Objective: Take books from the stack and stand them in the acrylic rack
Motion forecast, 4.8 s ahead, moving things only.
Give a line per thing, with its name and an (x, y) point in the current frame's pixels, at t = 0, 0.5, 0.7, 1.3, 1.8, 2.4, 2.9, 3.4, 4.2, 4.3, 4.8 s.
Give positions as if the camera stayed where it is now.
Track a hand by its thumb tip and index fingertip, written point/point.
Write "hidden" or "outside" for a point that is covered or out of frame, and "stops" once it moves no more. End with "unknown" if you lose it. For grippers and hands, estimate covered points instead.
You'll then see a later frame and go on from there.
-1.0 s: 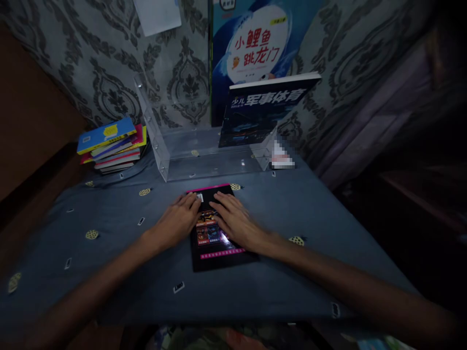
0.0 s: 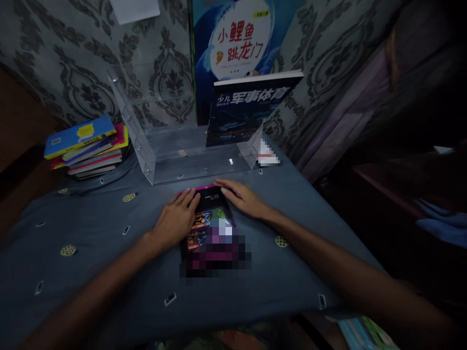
black and magenta book: (209, 222) (207, 227) (206, 225) (205, 224) (206, 224) (205, 222) (205, 226) (205, 225) (204, 227) (206, 227) (183, 226)
left hand: (191, 209)/(200, 195) (200, 213)/(221, 200) (203, 212)/(224, 202) (224, 231)/(232, 220) (232, 252)/(241, 240) (232, 279)/(244, 269) (171, 200)/(181, 192) (168, 200)/(179, 190) (181, 208)/(186, 201) (183, 207)/(188, 200) (218, 228)/(207, 202)
right hand: (220, 190)/(210, 181) (223, 187)/(211, 179) (222, 189)/(211, 183) (224, 197)/(211, 192) (229, 210)/(215, 201) (230, 228)/(219, 212) (209, 236)/(195, 226) (182, 230)/(171, 222) (221, 268)/(209, 250) (222, 271)/(210, 251) (187, 328)/(170, 316)

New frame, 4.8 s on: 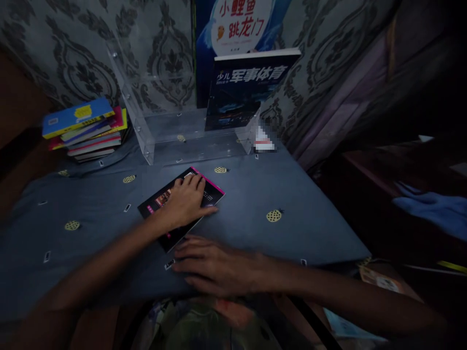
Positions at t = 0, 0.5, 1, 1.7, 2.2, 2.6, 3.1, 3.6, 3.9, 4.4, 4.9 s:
black and magenta book: (182, 204) (184, 204) (182, 204) (190, 190) (190, 191) (191, 189) (192, 190) (191, 190) (190, 190) (190, 191) (199, 160)
left hand: (216, 205)/(206, 183) (213, 201)/(205, 199) (213, 200)/(204, 199) (188, 185)/(182, 180) (206, 220)/(206, 207) (210, 216)/(206, 207) (190, 182)/(188, 169) (187, 181)/(186, 169) (185, 179)/(183, 167) (171, 174)/(171, 168) (180, 160)/(181, 145)
right hand: (187, 282)/(172, 275) (238, 169)/(229, 173) (229, 186)/(217, 182) (207, 177)/(200, 169) (213, 191)/(204, 184) (215, 202)/(206, 193) (197, 190)/(194, 175) (197, 190)/(197, 171) (196, 212)/(195, 187) (199, 213)/(196, 184) (218, 171)/(212, 164)

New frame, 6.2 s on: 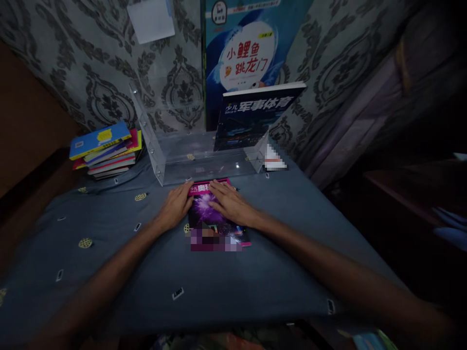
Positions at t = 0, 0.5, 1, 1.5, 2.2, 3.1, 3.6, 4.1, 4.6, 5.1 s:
black and magenta book: (215, 211) (216, 212) (214, 211) (213, 213) (212, 213) (217, 216) (226, 209) (233, 194) (226, 188) (227, 171)
left hand: (191, 197)/(194, 182) (200, 205)/(201, 189) (244, 263)/(256, 239) (227, 233)/(236, 234) (194, 195)/(187, 185) (203, 188)/(202, 192) (212, 164)/(216, 177) unknown
right hand: (208, 202)/(205, 188) (227, 189)/(218, 179) (227, 190)/(219, 179) (223, 212)/(216, 198) (226, 223)/(218, 204) (232, 215)/(224, 197) (242, 193)/(247, 173) (282, 155)/(239, 162) (264, 158)/(235, 155) (261, 149)/(244, 158)

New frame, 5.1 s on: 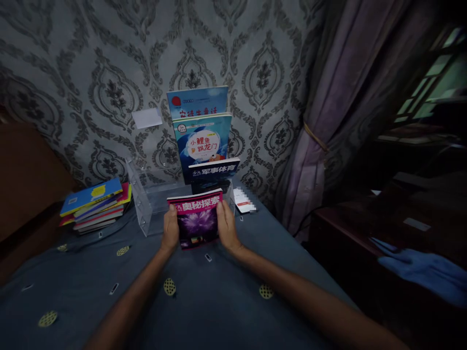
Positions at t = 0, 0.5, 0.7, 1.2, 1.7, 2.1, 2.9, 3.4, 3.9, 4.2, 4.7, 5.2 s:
black and magenta book: (198, 220) (204, 215) (211, 195) (216, 169) (212, 173) (210, 175) (211, 177) (211, 176) (209, 175) stops
left hand: (171, 201)/(183, 211) (194, 224)/(197, 207) (198, 205)/(196, 187) (196, 176)/(189, 166) (194, 178)/(188, 169) (192, 181)/(190, 175) (191, 185)/(189, 173) (187, 189)/(191, 176) (190, 183)/(191, 178) stops
right hand: (218, 202)/(211, 208) (220, 202)/(214, 197) (229, 187)/(221, 181) (236, 163)/(230, 159) (229, 168)/(226, 165) (229, 170)/(225, 167) (228, 172)/(227, 166) (228, 172)/(226, 175) (228, 172)/(223, 166) (229, 173)/(222, 169) (229, 172)/(222, 165) (229, 173)/(223, 165)

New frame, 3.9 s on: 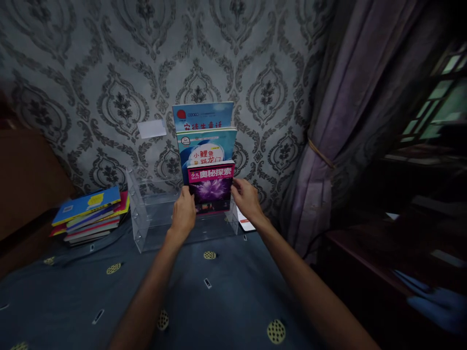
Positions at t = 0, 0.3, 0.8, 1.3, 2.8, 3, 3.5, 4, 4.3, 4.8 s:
blue book with yellow scroll design: (88, 204) (88, 204) (88, 204) (88, 204) (88, 204) (88, 204) (88, 204) (86, 205) (85, 205) (80, 219)
left hand: (191, 196)/(192, 190) (191, 195)/(192, 193) (190, 199)/(192, 194) (189, 198)/(193, 194) (196, 198)/(193, 192) (196, 199)/(194, 192) (140, 223)/(144, 213) (117, 204)/(106, 198) (114, 202)/(109, 201) (89, 237)/(98, 219)
right hand: (232, 186)/(226, 180) (232, 188)/(225, 183) (233, 187)/(226, 179) (232, 188)/(226, 178) (234, 185)/(230, 185) (235, 184)/(232, 186) (249, 175)/(248, 164) (184, 293)/(169, 295) (184, 298)/(171, 305) (182, 297)/(168, 302)

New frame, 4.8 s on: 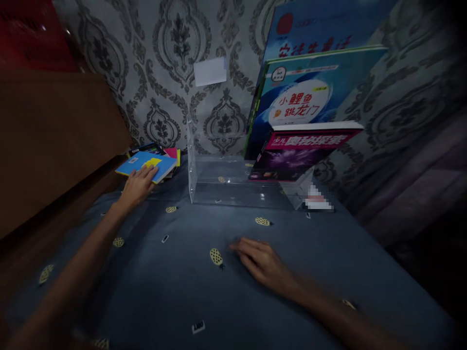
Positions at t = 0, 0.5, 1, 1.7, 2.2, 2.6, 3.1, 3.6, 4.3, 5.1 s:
blue book with yellow scroll design: (147, 165) (161, 224) (162, 226) (266, 286) (263, 281) (262, 281) (268, 284) (269, 272) (266, 264) (262, 261)
left hand: (153, 182)/(158, 169) (164, 254)/(170, 232) (151, 221)/(149, 209) (242, 256)/(248, 234) (158, 204)/(160, 200) (130, 196)/(129, 199) (226, 251)/(228, 247) (231, 228)/(233, 227) (240, 234)/(244, 226) (240, 231)/(244, 225)
right hand: (241, 251)/(226, 251) (237, 252)/(223, 251) (240, 247)/(226, 244) (254, 229)/(244, 222) (259, 228)/(249, 223) (263, 226)/(254, 222) (279, 242)/(267, 237) (276, 230)/(265, 224) (259, 238)/(245, 228) (261, 233)/(251, 221)

